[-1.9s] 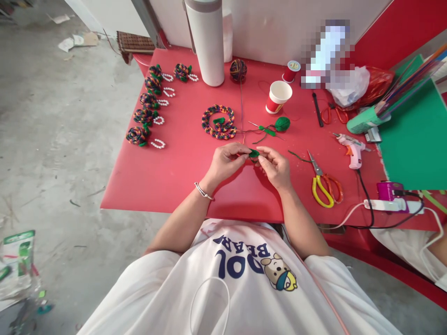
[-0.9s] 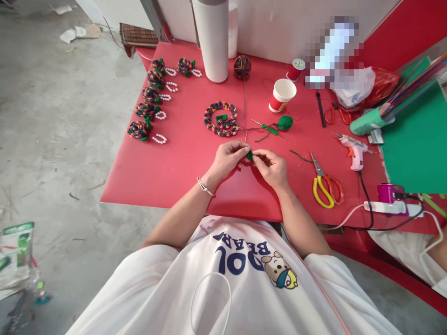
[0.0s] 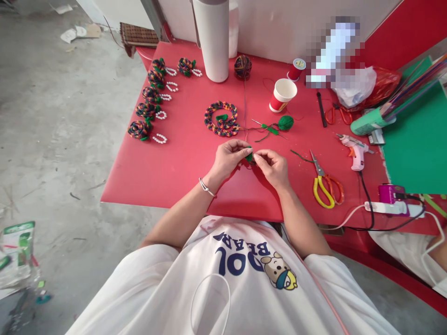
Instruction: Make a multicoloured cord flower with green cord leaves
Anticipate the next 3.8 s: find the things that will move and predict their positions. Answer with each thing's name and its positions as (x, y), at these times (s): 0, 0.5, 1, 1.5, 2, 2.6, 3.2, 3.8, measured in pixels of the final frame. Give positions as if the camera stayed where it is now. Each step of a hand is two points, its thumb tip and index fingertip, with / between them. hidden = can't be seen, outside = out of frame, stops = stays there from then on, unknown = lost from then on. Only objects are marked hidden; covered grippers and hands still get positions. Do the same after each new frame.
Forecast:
green cord leaf: (249, 155) (250, 150) (247, 147) (247, 148) (251, 153) (256, 150) (256, 151) (261, 151)
left hand: (256, 149)/(249, 149) (255, 151)/(250, 144) (252, 148)/(245, 144) (252, 148)/(245, 144) (255, 148)/(252, 148) (259, 151)/(254, 156) (261, 154)/(256, 156) (264, 159)/(258, 160)
right hand: (253, 155)/(252, 157) (254, 154)/(253, 147) (245, 162)/(241, 163) (244, 164)/(239, 165) (254, 153)/(250, 153) (256, 152)/(255, 151) (257, 151)/(256, 151) (263, 146)/(262, 149)

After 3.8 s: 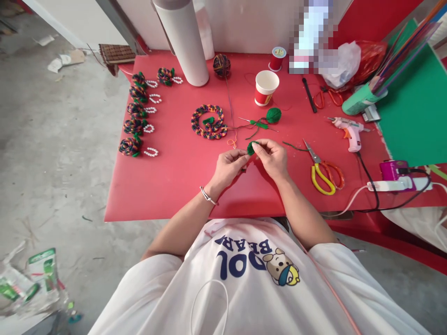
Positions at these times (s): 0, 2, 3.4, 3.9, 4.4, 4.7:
green cord leaf: (251, 148) (246, 150) (254, 157) (254, 157) (248, 144) (246, 143)
yellow-handled scissors: (318, 169) (310, 188) (274, 186) (274, 187) (327, 165) (330, 166)
left hand: (254, 155)/(250, 157) (247, 159)/(243, 161) (250, 167)/(244, 173) (251, 168)/(245, 173) (250, 161)/(248, 172) (247, 160)/(247, 167)
right hand: (252, 143)/(252, 146) (298, 188)/(292, 166) (265, 191)/(252, 181) (263, 191)/(251, 182) (329, 170)/(341, 156) (256, 175)/(257, 161)

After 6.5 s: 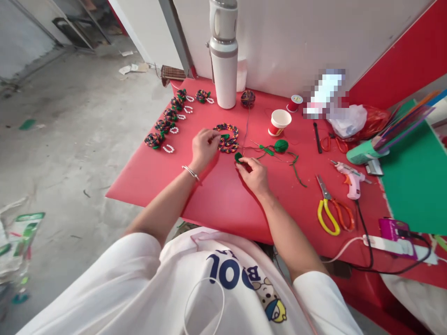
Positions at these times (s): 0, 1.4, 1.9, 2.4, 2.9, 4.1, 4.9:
green cord leaf: (238, 157) (248, 165) (248, 163) (247, 164) (246, 164) (249, 166) (248, 148)
green cord leaf: (225, 137) (238, 164) (242, 159) (242, 165) (242, 166) (239, 164) (246, 152)
left hand: (220, 137)/(222, 137) (235, 169)/(237, 164) (242, 164)/(240, 165) (246, 163)/(241, 162) (245, 165)/(242, 162) (237, 165)/(235, 166) (235, 155)/(237, 153)
right hand: (237, 163)/(236, 161) (251, 163)/(250, 163) (247, 157)/(247, 158) (248, 160)/(247, 159) (245, 158)/(246, 161) (250, 167)/(247, 159) (246, 147)/(247, 146)

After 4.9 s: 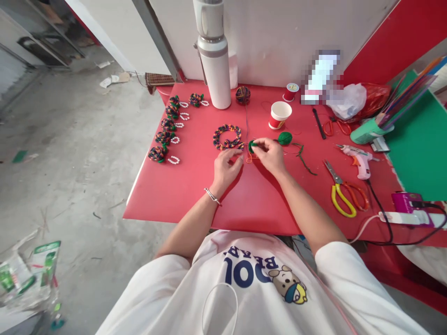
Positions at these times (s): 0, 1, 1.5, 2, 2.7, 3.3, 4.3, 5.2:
green cord leaf: (252, 146) (260, 127) stops
green cord leaf: (251, 150) (267, 130) (267, 130) (267, 130) (267, 130) (267, 130) (267, 130) hidden
multicoloured ruffled cord strip: (228, 138) (236, 156) (245, 162) (246, 161) (242, 162) (243, 159) (245, 161) (249, 156)
left hand: (241, 155)/(242, 153) (243, 167)/(241, 174) (236, 156)/(238, 154) (250, 173)/(246, 163) (230, 168)/(233, 169) (241, 141)/(235, 146) (243, 148)/(243, 146) (254, 133)/(248, 138)
right hand: (251, 145)/(251, 144) (276, 162)/(271, 162) (259, 167)/(257, 164) (260, 164)/(258, 165) (257, 170)/(260, 175) (255, 136)/(251, 147) (243, 151)/(242, 147) (253, 132)/(247, 131)

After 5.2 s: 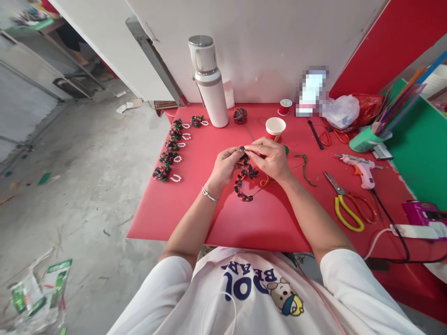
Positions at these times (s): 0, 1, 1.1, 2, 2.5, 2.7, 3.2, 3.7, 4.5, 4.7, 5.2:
multicoloured ruffled cord strip: (244, 173) (243, 175) (243, 175) (241, 177) (242, 178) (240, 179) (240, 176) (239, 175) (247, 159) (238, 142) (275, 178)
left hand: (248, 150)/(243, 155) (248, 156)/(248, 148) (249, 157)/(248, 147) (243, 157)/(241, 160) (242, 161)/(240, 163) (246, 161)/(246, 160) (242, 159)/(242, 155) (242, 154)/(241, 150) (234, 129)/(231, 125) (201, 84)/(197, 77) (270, 144)/(275, 135)
right hand: (247, 150)/(242, 149) (244, 154)/(243, 155) (246, 154)/(246, 157) (244, 155)/(243, 155) (246, 158)/(241, 159) (246, 159)/(241, 151) (242, 157)/(244, 144) (244, 160)/(241, 145) (240, 169)/(236, 158) (249, 202)/(243, 197) (289, 162)/(287, 122)

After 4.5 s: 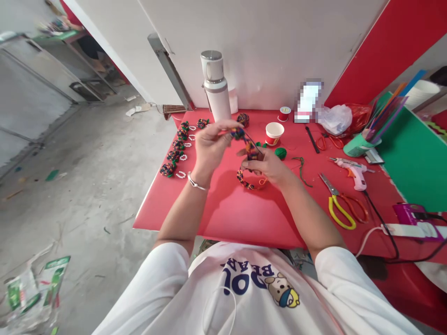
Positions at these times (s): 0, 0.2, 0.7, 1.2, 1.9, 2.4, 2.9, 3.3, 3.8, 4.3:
multicoloured ruffled cord strip: (247, 156) (240, 139) (270, 169) (260, 167) (252, 152) (253, 152) (254, 150) (255, 147) stops
left hand: (237, 130)/(235, 126) (213, 91)/(210, 86) (266, 140)/(270, 132) (263, 135)/(259, 130) (262, 125)/(257, 125) (262, 127)/(262, 128) (257, 128)/(263, 123) (256, 129)/(259, 123) (253, 129)/(253, 123) (254, 126)/(253, 122)
right hand: (241, 165)/(237, 156) (248, 195)/(242, 191) (281, 154)/(279, 122) (268, 143)/(263, 126) (254, 131)/(257, 126) (258, 125)/(262, 126) (260, 124)/(264, 124) (256, 130)/(260, 129) (255, 133)/(254, 128) (256, 131)/(259, 129)

